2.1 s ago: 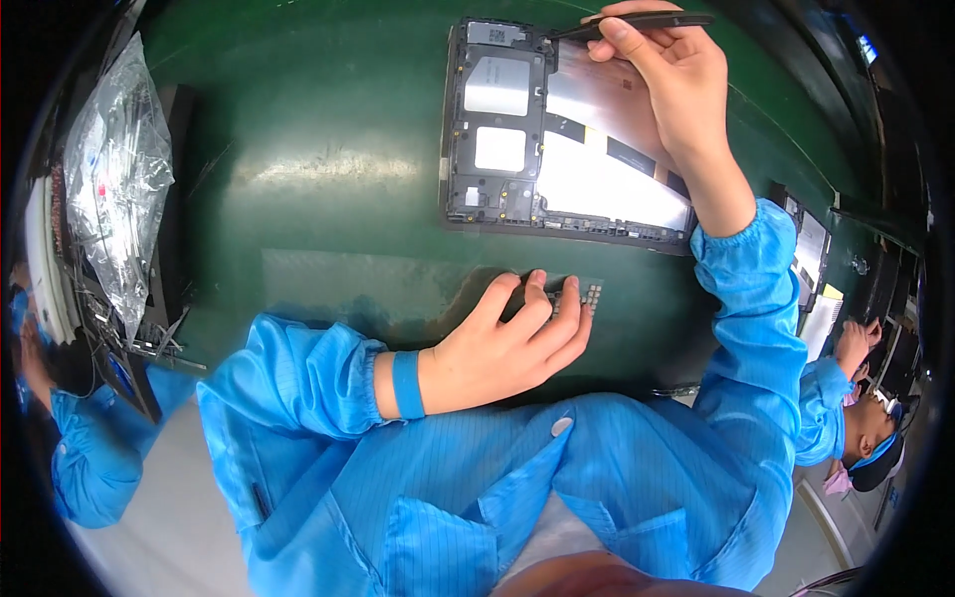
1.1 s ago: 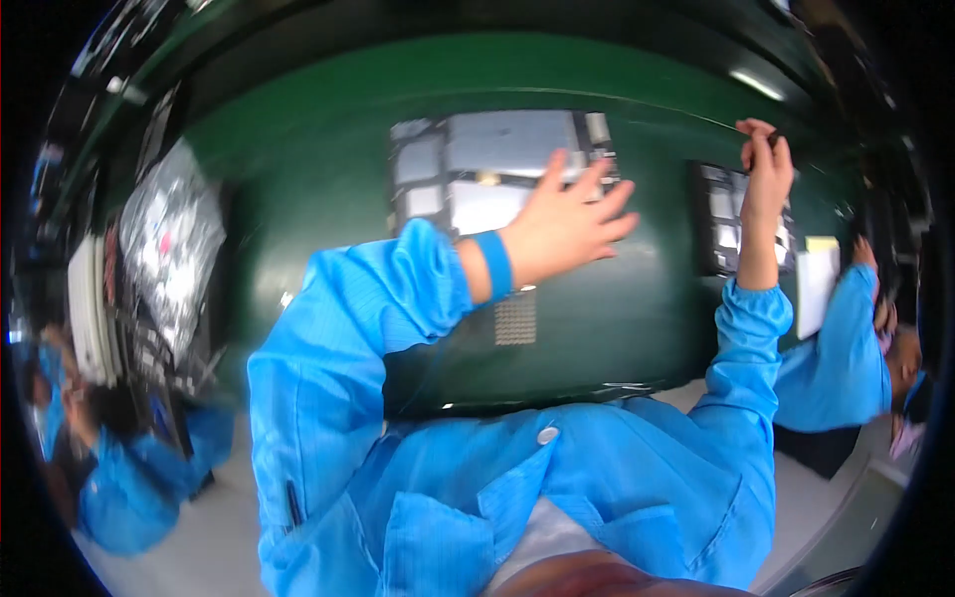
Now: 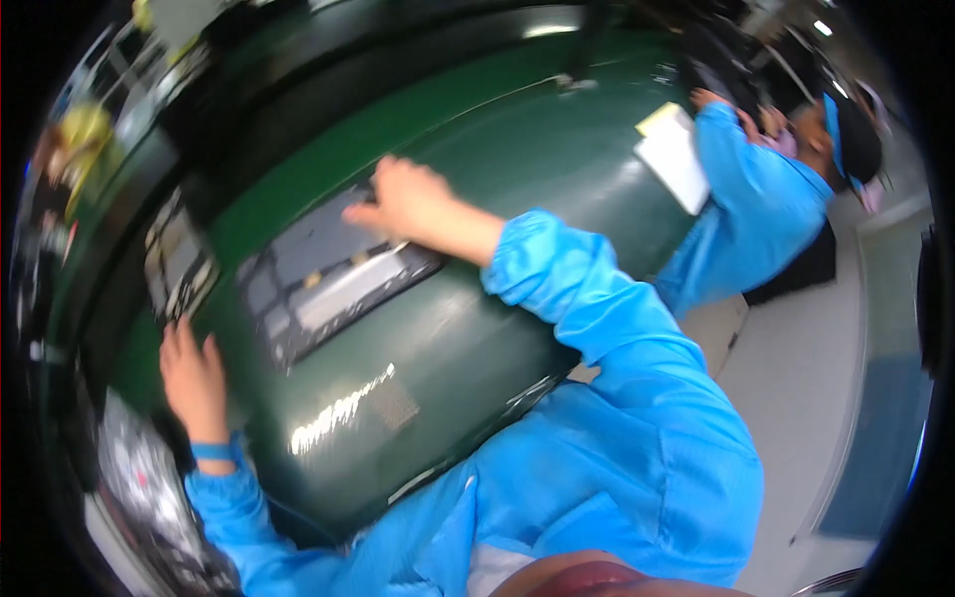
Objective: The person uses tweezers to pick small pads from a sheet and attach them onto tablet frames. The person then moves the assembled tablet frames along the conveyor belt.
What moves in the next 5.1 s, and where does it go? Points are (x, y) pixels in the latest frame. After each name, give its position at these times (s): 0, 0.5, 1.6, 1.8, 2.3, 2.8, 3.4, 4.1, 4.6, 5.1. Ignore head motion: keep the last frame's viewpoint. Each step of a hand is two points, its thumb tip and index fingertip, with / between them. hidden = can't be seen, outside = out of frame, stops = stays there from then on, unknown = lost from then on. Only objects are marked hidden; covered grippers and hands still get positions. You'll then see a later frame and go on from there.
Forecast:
black tweezers: hidden (411, 196) (406, 232) (413, 261) (407, 319) (409, 326) (350, 309) (400, 319) (396, 321) (359, 298)
black and silver tablet frame: (337, 272) (325, 274) (320, 301) stops
left hand: (204, 342)/(183, 316) (225, 347)/(202, 329) (451, 423)/(422, 361) (450, 419)/(416, 363) (447, 413)/(402, 362) (445, 411)/(396, 363) stops
right hand: (353, 219)/(396, 178) (394, 221)/(402, 189) (390, 251)/(388, 212) (396, 278)/(381, 251) (403, 341)/(389, 324) (403, 344)/(392, 331) (348, 325)/(332, 310) (396, 341)/(383, 325) (393, 337)/(379, 324) (355, 314)/(342, 301)

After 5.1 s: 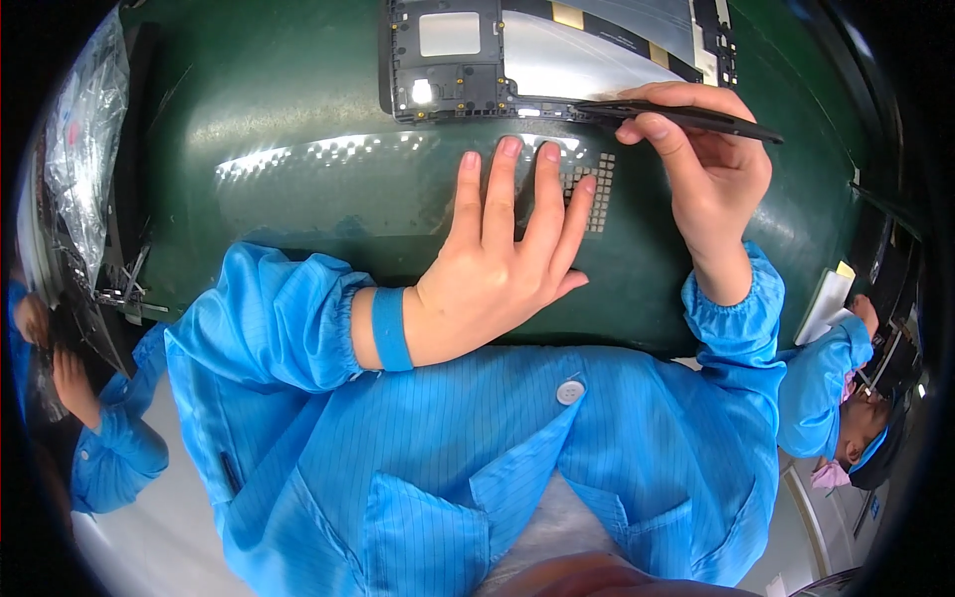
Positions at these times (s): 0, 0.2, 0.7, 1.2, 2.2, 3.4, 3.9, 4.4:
black tweezers: (679, 118) (677, 128) (665, 171) (720, 165) (672, 180) (763, 156) (731, 183) (673, 177)
right hand: (645, 120)/(649, 88) (640, 125)/(648, 90) (638, 182)/(643, 147) (689, 163)/(695, 135) (638, 192)/(643, 161) (741, 152)/(749, 131) (710, 178)/(725, 151) (641, 184)/(644, 158)

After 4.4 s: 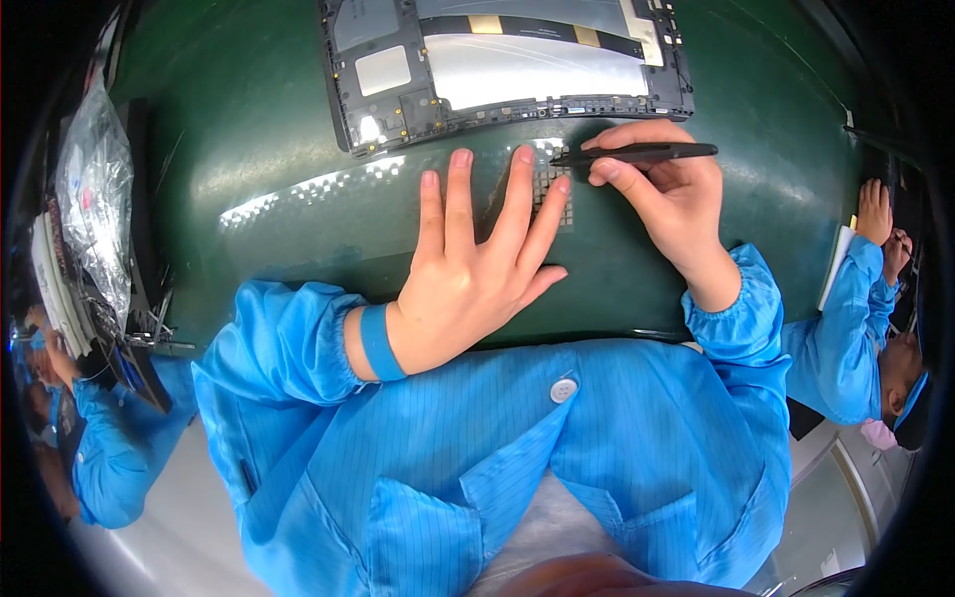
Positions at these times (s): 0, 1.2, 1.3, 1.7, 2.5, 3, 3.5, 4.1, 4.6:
black tweezers: (634, 154) outside outside (712, 387) hidden hidden hidden (298, 180) (661, 117)
black and silver tablet frame: (507, 49) (507, 49) (507, 49) (507, 49) (502, 9) outside hidden hidden hidden
left hand: (541, 270)/(560, 187) (557, 269)/(565, 190) (556, 268)/(566, 190) (548, 229)/(556, 166) (601, 94)/(610, 73) outside (375, 50)/(372, 5) (457, 276)/(454, 215) (537, 261)/(567, 183)
right hand: (603, 169)/(602, 142) outside outside (634, 340)/(643, 319) (687, 466)/(692, 465) (687, 432)/(687, 430) (669, 449)/(670, 443) (440, 155)/(405, 135) (638, 133)/(640, 106)

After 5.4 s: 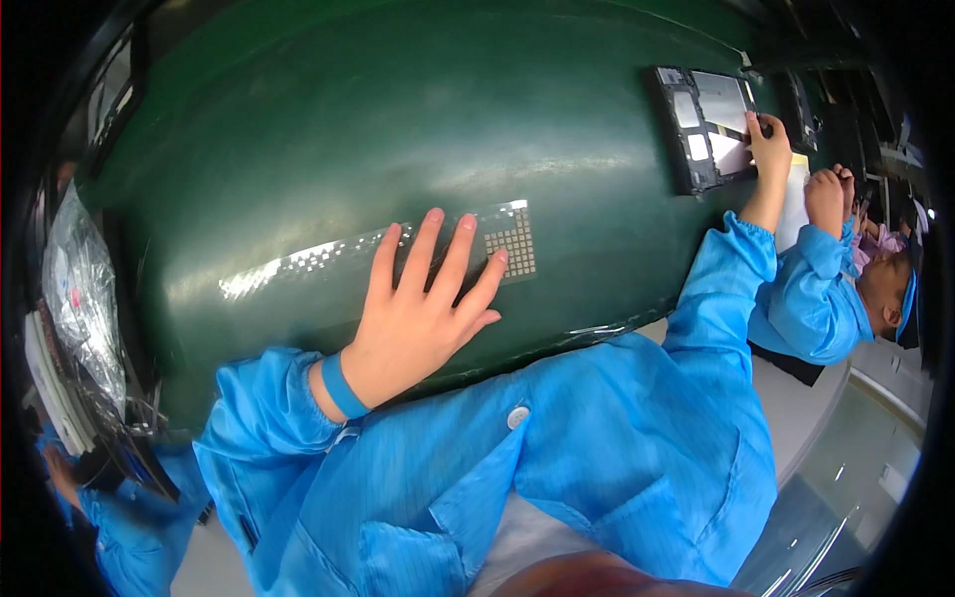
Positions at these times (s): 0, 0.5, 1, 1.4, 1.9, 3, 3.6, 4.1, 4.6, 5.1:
black tweezers: (577, 91) (589, 67) (547, 199) (542, 207) (562, 187) (549, 205) (566, 202) (562, 149) (559, 214) (559, 216)
black and silver tablet frame: (710, 127) (459, 111) (468, 118) stops
left hand: (478, 317)/(502, 258) (487, 325)/(518, 268) (489, 311)/(501, 241) stops
right hand: (748, 112)/(762, 117) (552, 70)/(591, 44) (532, 219)/(522, 184) (527, 223)/(521, 198) (542, 202)/(538, 176) (531, 227)/(532, 197) (541, 219)/(542, 193) (546, 160)/(545, 135) (544, 230)/(544, 200) (534, 231)/(535, 210)

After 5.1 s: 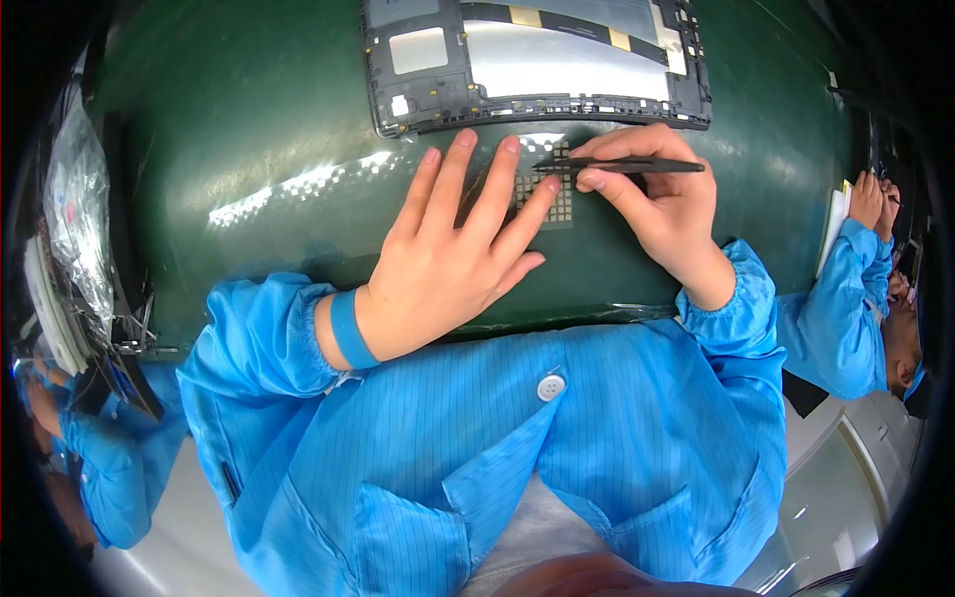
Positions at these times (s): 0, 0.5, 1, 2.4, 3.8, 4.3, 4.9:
black tweezers: (619, 166) (722, 108) (716, 110) (740, 112) (631, 166) (660, 65) outside
left hand: (518, 259)/(555, 187) (518, 258)/(552, 187) (509, 255)/(547, 189) (510, 257)/(554, 194) (514, 260)/(562, 198) (520, 255)/(560, 192) (535, 268)/(554, 186)
right hand: (588, 176)/(593, 152) (715, 108)/(719, 92) (706, 111)/(709, 92) (736, 116)/(739, 100) (602, 178)/(607, 155) (649, 72)/(653, 39) outside

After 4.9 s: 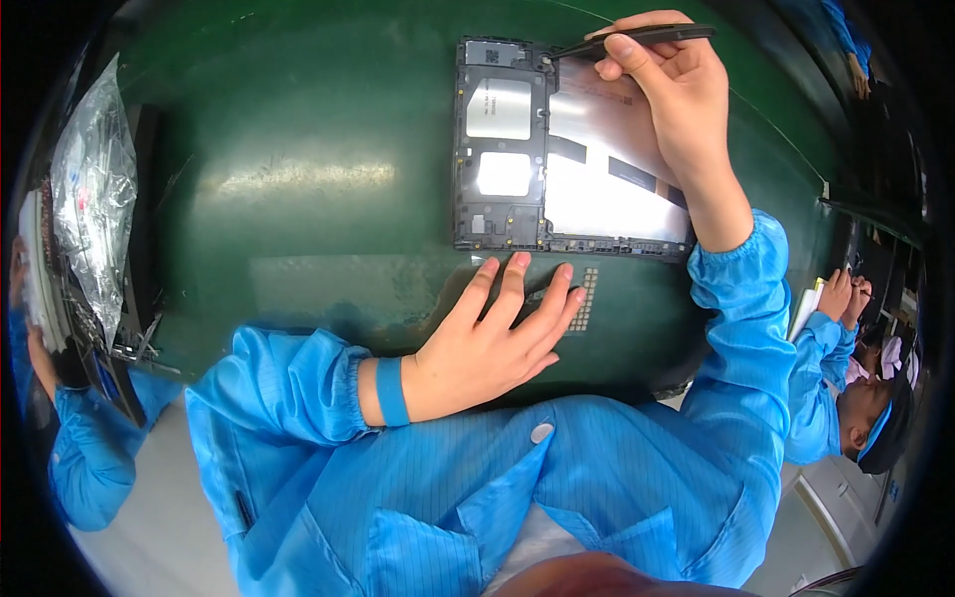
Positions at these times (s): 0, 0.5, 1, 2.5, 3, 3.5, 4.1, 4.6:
black tweezers: (634, 39) (635, 51) (737, 434) (620, 417) (813, 359) (758, 221) (695, 133) (643, 288)
black and silver tablet frame: hidden hidden hidden (888, 386) (888, 386) (756, 206) (571, 145) (578, 175)
left hand: (544, 356)/(575, 294) (540, 353)/(576, 294) (549, 325)/(568, 288) (320, 12)/outside (491, 349)/(526, 315) (513, 352)/(557, 324) (525, 361)/(569, 330) (533, 368)/(574, 305)
right hand: (619, 44)/(617, 28) (607, 57)/(611, 35) (712, 404)/(775, 418) (684, 377)/(681, 367) (783, 326)/(805, 315) (791, 216)/(814, 220) (661, 138)/(715, 136) (620, 300)/(619, 268)

